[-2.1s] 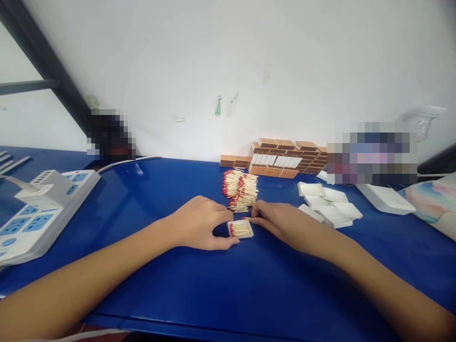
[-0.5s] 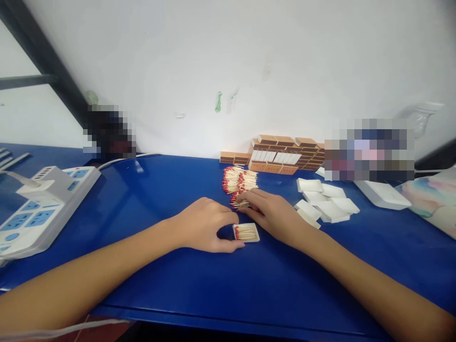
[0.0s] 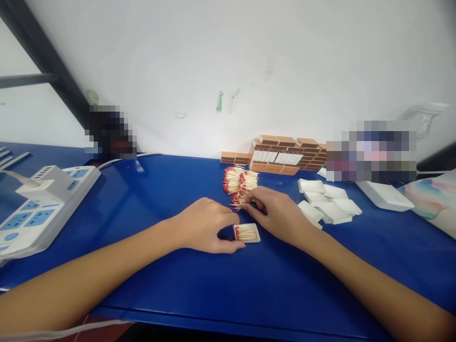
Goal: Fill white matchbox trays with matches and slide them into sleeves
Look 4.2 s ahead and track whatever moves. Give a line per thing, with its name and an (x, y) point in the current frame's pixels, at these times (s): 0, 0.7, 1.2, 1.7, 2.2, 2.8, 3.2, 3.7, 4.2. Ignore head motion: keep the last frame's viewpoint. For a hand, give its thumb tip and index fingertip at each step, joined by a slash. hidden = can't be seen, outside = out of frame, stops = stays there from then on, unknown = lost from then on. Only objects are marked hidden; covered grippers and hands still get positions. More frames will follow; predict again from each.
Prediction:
white matchbox tray: (247, 233) (247, 233) (246, 231) (242, 221) (242, 222) (242, 222) (242, 222) (243, 225) (244, 227)
small bunch of red-tipped matches: hidden (242, 207) (243, 209) (249, 211) (244, 221) (243, 221) (242, 221) (243, 224) hidden
left hand: (242, 245)/(232, 231) (242, 244)/(232, 230) (242, 242)/(230, 229) (238, 231)/(225, 221) (240, 232)/(226, 221) (240, 233)/(228, 222) (238, 234)/(229, 221) (239, 235)/(229, 222) (240, 239)/(230, 225)
right hand: (247, 204)/(249, 208) (244, 208)/(247, 209) (247, 208)/(253, 213) (257, 211)/(262, 213) (256, 219)/(258, 222) (256, 216)/(256, 222) (251, 217)/(253, 222) (250, 218)/(251, 222) (248, 208)/(247, 207)

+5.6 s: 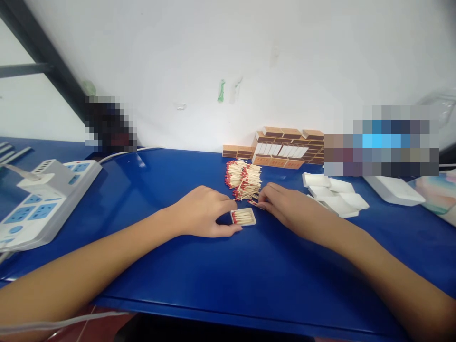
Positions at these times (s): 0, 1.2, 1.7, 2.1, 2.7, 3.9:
small bunch of red-tipped matches: (254, 203) hidden (250, 204) (245, 215) hidden hidden
right hand: (260, 202)/(266, 207) (254, 205)/(257, 207) (263, 203)/(266, 207) (252, 213)/(254, 215) (256, 202)/(260, 206) (250, 220)/(256, 227)

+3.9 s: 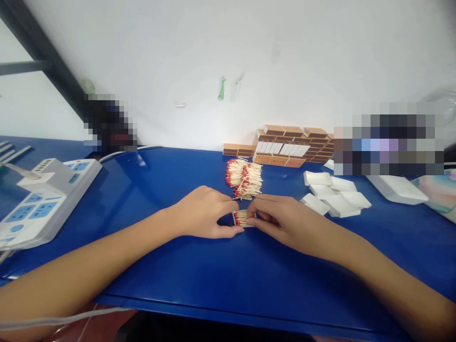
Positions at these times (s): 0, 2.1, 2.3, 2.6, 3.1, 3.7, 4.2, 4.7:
white matchbox tray: (245, 219) (247, 217) (246, 214) (246, 213) (241, 180) (245, 182) (242, 187) (241, 200)
brown matchbox sleeve: (316, 131) (316, 131) (316, 129) (316, 130) (262, 170) (265, 170) (247, 181) (243, 197)
left hand: (242, 229)/(230, 218) (242, 227)/(237, 212) (241, 226)/(235, 212) (242, 224)/(234, 210) (238, 190)/(230, 178) (242, 195)/(237, 178) (245, 202)/(235, 179) (251, 226)/(237, 192)
right hand: (251, 219)/(257, 226) (315, 140)/(321, 142) (307, 131)/(322, 135) (306, 132)/(321, 139) (274, 161)/(276, 174) (270, 166)/(269, 164) (256, 187)/(243, 174) (246, 205)/(234, 184)

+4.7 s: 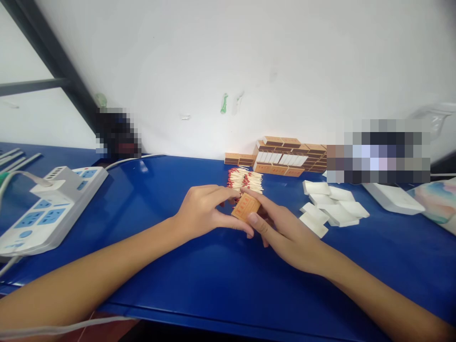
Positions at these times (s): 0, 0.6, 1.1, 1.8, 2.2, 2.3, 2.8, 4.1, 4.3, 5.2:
white matchbox tray: (244, 209) (247, 193) (246, 196) (247, 196) (247, 197) (247, 197) (246, 197) (229, 171) (224, 154) (238, 153)
brown matchbox sleeve: (246, 207) (250, 192) (249, 195) (249, 195) (250, 196) (249, 196) (249, 196) (231, 170) (226, 154) (239, 153)
left hand: (253, 234)/(239, 201) (247, 206)/(238, 192) (247, 207)/(237, 195) (247, 207)/(237, 196) (248, 208)/(236, 195) (248, 209)/(236, 195) (248, 208)/(237, 196) (231, 181)/(220, 178) (226, 158)/(218, 163) (245, 156)/(235, 157)
right hand: (248, 214)/(236, 193) (253, 206)/(244, 195) (255, 204)/(247, 203) (256, 205)/(249, 207) (255, 205)/(250, 206) (254, 205)/(250, 206) (254, 205)/(248, 205) (263, 194)/(253, 190) (261, 195)/(254, 203) (273, 183)/(271, 188)

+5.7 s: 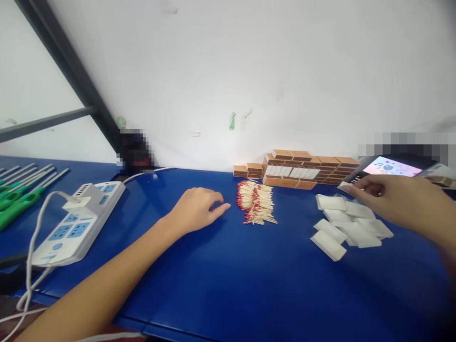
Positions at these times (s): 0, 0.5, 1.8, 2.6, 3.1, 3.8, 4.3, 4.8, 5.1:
white matchbox tray: (331, 202) (330, 204) (280, 227) (260, 248) (257, 242) (252, 233) (252, 232) (251, 227) (249, 224)
small bunch of red-tipped matches: hidden hidden hidden hidden (259, 207) (271, 204) (278, 198) (276, 199) (270, 202)
left hand: (228, 205)/(222, 205) (240, 216)/(228, 215) (257, 245)/(248, 216) (257, 261)/(248, 241) (254, 254)/(247, 236) (249, 244)/(242, 229) (250, 243)/(241, 227) (247, 237)/(242, 223) (246, 234)/(241, 221)
right hand: (343, 191)/(354, 193) (330, 196)/(346, 202) (284, 218)/(288, 224) (261, 216)/(263, 217) (263, 214)/(265, 218) (279, 208)/(278, 209) (282, 202)/(284, 203) (281, 203)/(283, 204) (278, 207)/(277, 207)

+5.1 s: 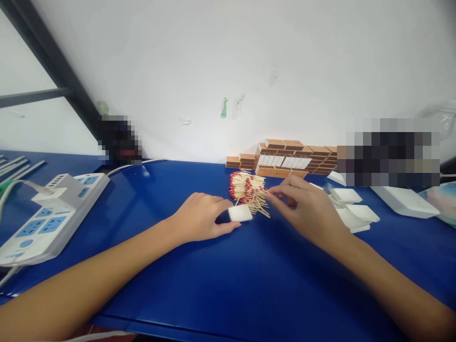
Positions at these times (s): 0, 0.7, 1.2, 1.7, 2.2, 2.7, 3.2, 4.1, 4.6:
white matchbox tray: (240, 214) (242, 221) (243, 221) (245, 226) (244, 224) (244, 225) (244, 225) (245, 227) (246, 229)
small bunch of red-tipped matches: (261, 191) (242, 224) (245, 226) (244, 226) (244, 225) (244, 225) (243, 225) (243, 227) (243, 229)
left hand: (237, 224)/(232, 211) (242, 231)/(236, 220) (241, 234)/(233, 221) (243, 236)/(233, 223) (243, 236)/(234, 222) (243, 235)/(233, 222) (243, 235)/(235, 221) (245, 238)/(236, 222) (246, 244)/(236, 223)
right hand: (269, 195)/(269, 196) (250, 224)/(248, 227) (255, 226)/(256, 226) (251, 222)/(252, 228) (252, 226)/(251, 230) (255, 226)/(250, 232) (254, 225)/(253, 232) (250, 227)/(246, 230) (251, 228)/(249, 233)

